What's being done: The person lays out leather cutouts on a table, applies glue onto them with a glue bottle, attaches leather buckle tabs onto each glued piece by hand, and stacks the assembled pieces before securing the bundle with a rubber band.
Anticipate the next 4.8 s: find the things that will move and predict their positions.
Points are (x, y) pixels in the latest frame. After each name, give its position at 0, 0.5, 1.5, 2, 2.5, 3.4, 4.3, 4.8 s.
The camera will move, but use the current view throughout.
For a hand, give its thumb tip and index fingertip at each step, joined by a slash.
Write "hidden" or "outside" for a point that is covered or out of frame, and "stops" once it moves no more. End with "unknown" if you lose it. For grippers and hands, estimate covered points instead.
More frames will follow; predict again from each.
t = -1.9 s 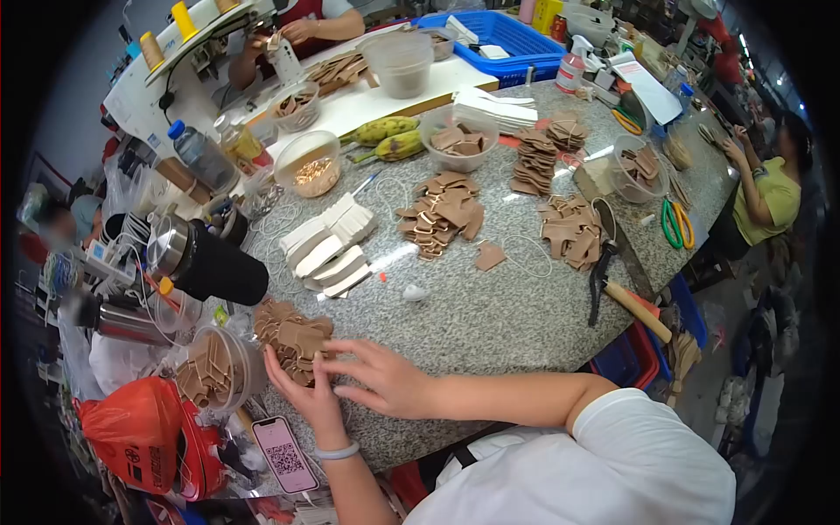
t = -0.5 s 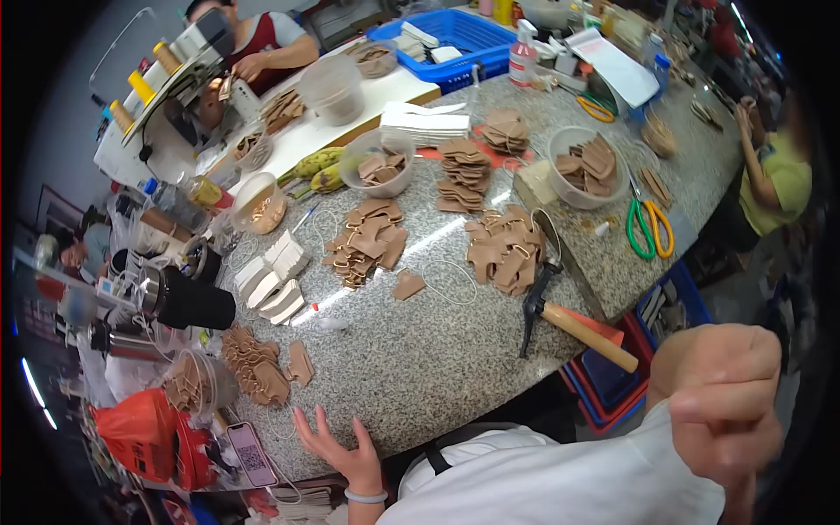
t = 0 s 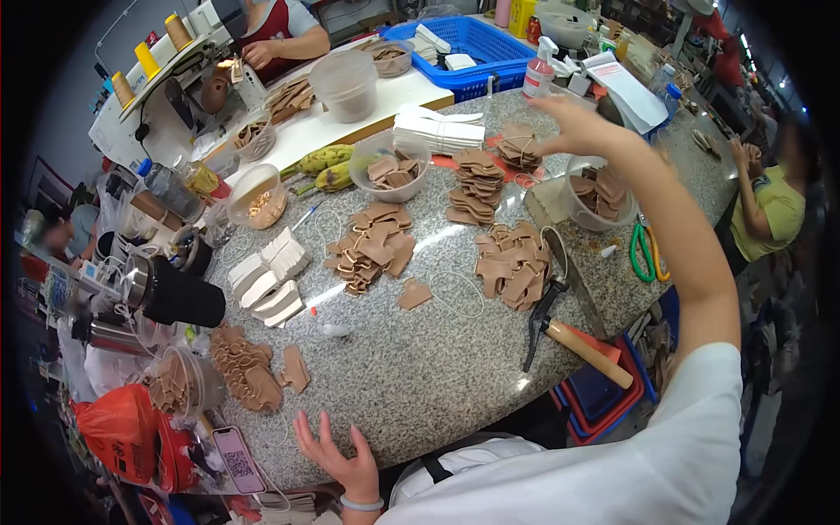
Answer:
stack of brown leather cutouts: (518, 147) (525, 98) (379, 426) (389, 425) (400, 431) (343, 437) (390, 411) (404, 407)
white rubber band: hidden hidden (394, 402) (402, 406) (412, 421) hidden hidden (473, 320)
left hand: (351, 432)/(322, 414) (350, 434)/(337, 420) (400, 438)/(355, 403) (410, 435)/(358, 408) (423, 450)/(386, 404) (334, 447)/(343, 410) (417, 420)/(364, 396) (426, 431)/(374, 387)
right hand: (539, 152)/(528, 99) (540, 127)/(532, 77) (412, 438)/(410, 435) (413, 432)/(413, 434) (428, 446)/(433, 434) (439, 425)/(429, 418) (401, 443)/(375, 373) (401, 439)/(387, 384)

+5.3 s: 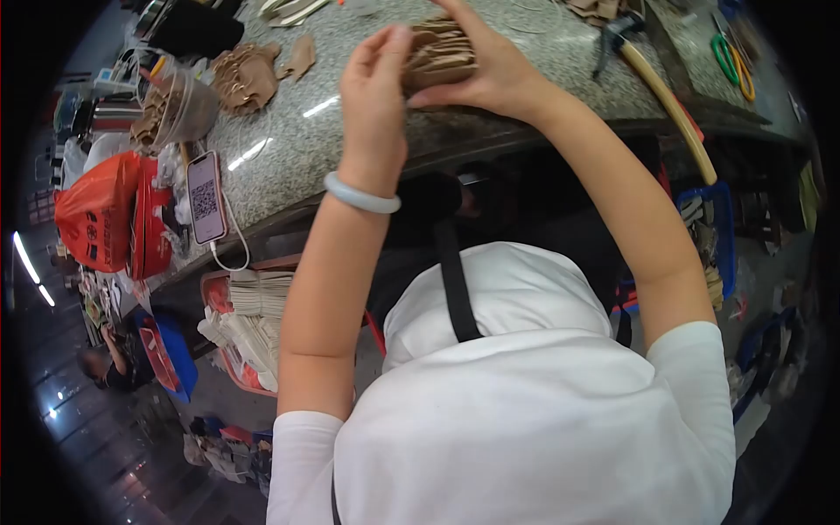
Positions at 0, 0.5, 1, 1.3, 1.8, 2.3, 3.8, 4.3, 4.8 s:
stack of brown leather cutouts: (440, 54) (437, 51) (432, 46) (447, 39) (453, 35) (456, 41) (419, 56) (420, 39) (423, 43)
brown leather cutout: hidden hidden (393, 52) (371, 72) (352, 57) (401, 49) hidden hidden hidden
left hand: (395, 29)/(403, 24) (413, 28)/(407, 17) (384, 66)/(378, 53) (350, 84)/(347, 79) (333, 81)/(328, 65) (395, 59)/(396, 39) (468, 86)/(395, 24) (449, 73)/(330, 14) (468, 80)/(387, 6)
right hand: (416, 106)/outside (414, 107)/outside (413, 101)/outside (422, 72)/outside (436, 62)/(447, 4) (433, 78)/(441, 14) (420, 111)/outside (442, 80)/outside (454, 99)/(420, 2)

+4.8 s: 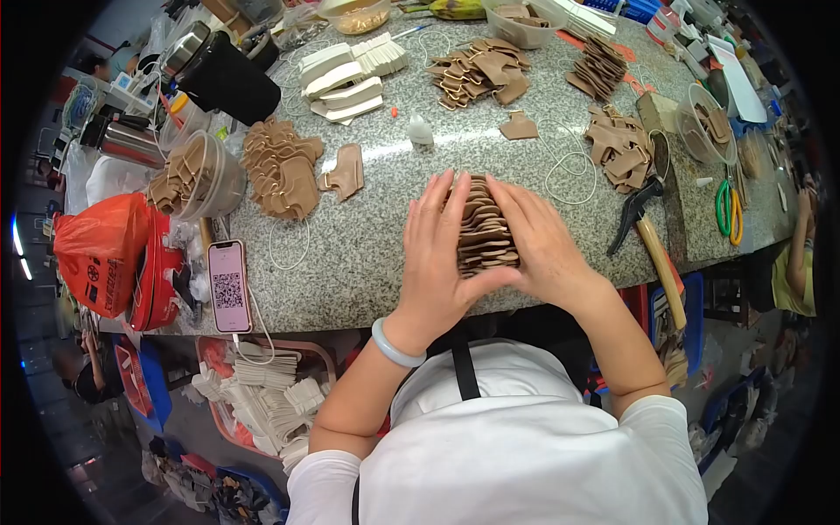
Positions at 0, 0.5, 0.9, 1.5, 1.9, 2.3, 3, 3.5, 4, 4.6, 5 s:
stack of brown leather cutouts: (484, 226) (483, 227) (479, 225) (488, 221) (483, 232) (497, 241) (517, 215) (488, 221) (481, 216) (485, 215) (490, 215)
left hand: (519, 282)/(463, 180) (441, 247)/(440, 234) (426, 251)/(426, 226) (530, 263)/(459, 170) (525, 282)/(453, 186) (531, 299)/(464, 191) (517, 270)/(473, 192) (494, 266)/(453, 206) (505, 259)/(445, 189) (507, 260)/(447, 192) (507, 261)/(459, 183)
right hand: (493, 268)/(491, 178) (481, 270)/(489, 181) (478, 271)/(487, 181) (478, 259)/(491, 175) (479, 256)/(491, 178) (497, 254)/(513, 195) (524, 249)/(487, 191) (465, 273)/(497, 173) (460, 271)/(491, 174) (462, 270)/(496, 174) (463, 268)/(498, 176)

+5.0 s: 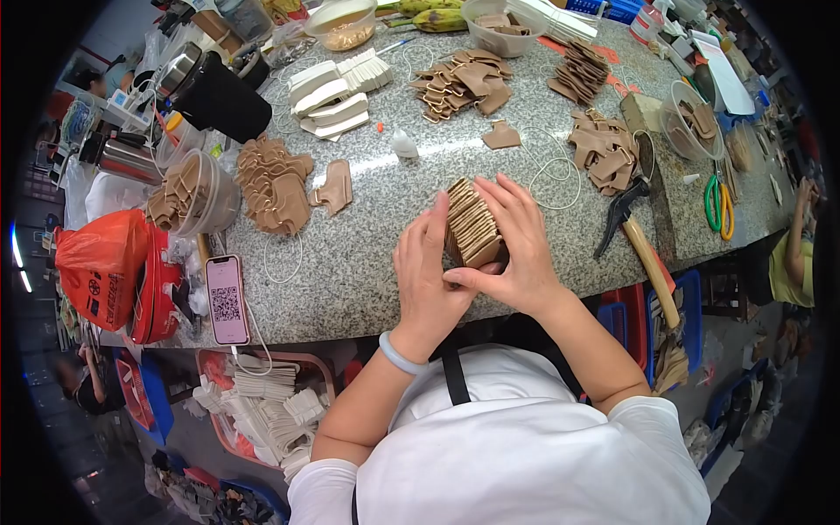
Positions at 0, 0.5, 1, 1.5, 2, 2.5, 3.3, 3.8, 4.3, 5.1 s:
stack of brown leather cutouts: (472, 224) (472, 225) (474, 226) (468, 226) (470, 229) (476, 224) (461, 265) (479, 268) (475, 261) (471, 256)
brown leather cutout: hidden hidden hidden hidden (486, 228) (536, 174) (558, 194) stops
left hand: (492, 268)/(440, 194) (493, 268)/(446, 195) (488, 267)/(441, 193) (489, 266)/(441, 191) (491, 268)/(442, 192) (490, 267)/(443, 190) (475, 290)/(414, 216) (489, 294)/(464, 233) (492, 287)/(457, 230) (483, 275)/(446, 229)
right hand: (449, 277)/(479, 186) (452, 276)/(483, 187) (478, 266)/(508, 222) (499, 239)/(503, 219) (502, 235)/(507, 221) (561, 152)/(560, 147) (462, 304)/(465, 221) (468, 307)/(477, 220) (490, 305)/(490, 282) (446, 295)/(486, 199)

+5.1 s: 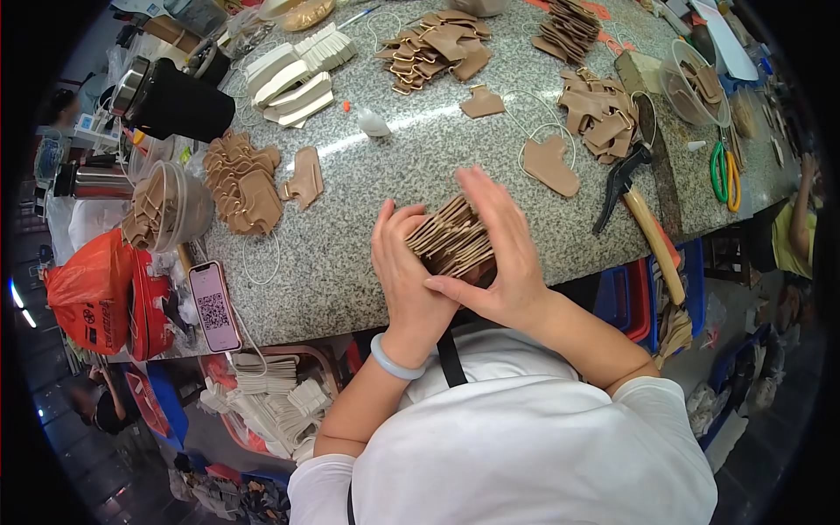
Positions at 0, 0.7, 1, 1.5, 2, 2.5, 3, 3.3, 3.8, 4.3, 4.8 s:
stack of brown leather cutouts: (454, 243) (440, 232) (441, 230) (444, 233) stops
left hand: (471, 259)/(425, 215) (475, 255)/(411, 197) (475, 256)/(412, 198) (472, 249)/(412, 200) (476, 250)/(420, 202) stops
right hand: (430, 288)/(465, 180) (433, 319)/(469, 169) (434, 307)/(461, 184) (466, 280)/(481, 259) (466, 279)/(489, 264) (466, 280)/(487, 263) (462, 280)/(485, 260) (465, 276)/(490, 262) (461, 279)/(486, 259) stops

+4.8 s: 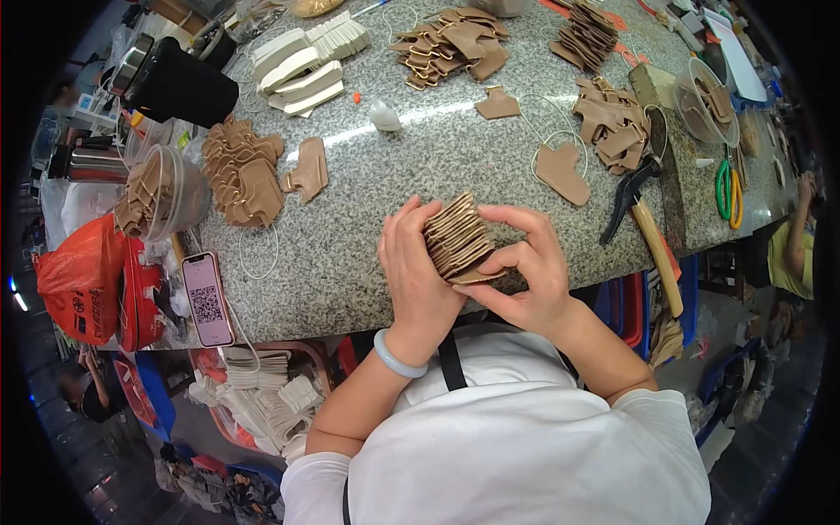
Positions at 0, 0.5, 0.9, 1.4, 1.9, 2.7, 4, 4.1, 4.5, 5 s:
stack of brown leather cutouts: (459, 239) (460, 238) (460, 239) (454, 248) (418, 253) (427, 227) (494, 250) (494, 250) (522, 190) (565, 40)
white rubber band: (545, 115) (545, 115) (545, 115) (545, 115) (554, 100) (433, 265) (487, 287) (486, 284) (519, 205) (563, 44)
left hand: (480, 254)/(435, 204) (483, 256)/(436, 204) (481, 254)/(436, 206) (469, 277)/(448, 214) (445, 290)/(406, 219) (445, 266)/(432, 209) (499, 299)/(471, 218) (493, 300)/(473, 222) (482, 277)/(466, 219) (429, 264)/(424, 245)
right hand: (465, 284)/(494, 267) (461, 285)/(488, 264) (461, 287)/(486, 259) (486, 259)/(489, 201) (569, 66)/(567, 69) (498, 304)/(492, 258) (520, 298)/(511, 203) (523, 301)/(514, 210) (541, 202)/(548, 148) (536, 91)/(538, 75)

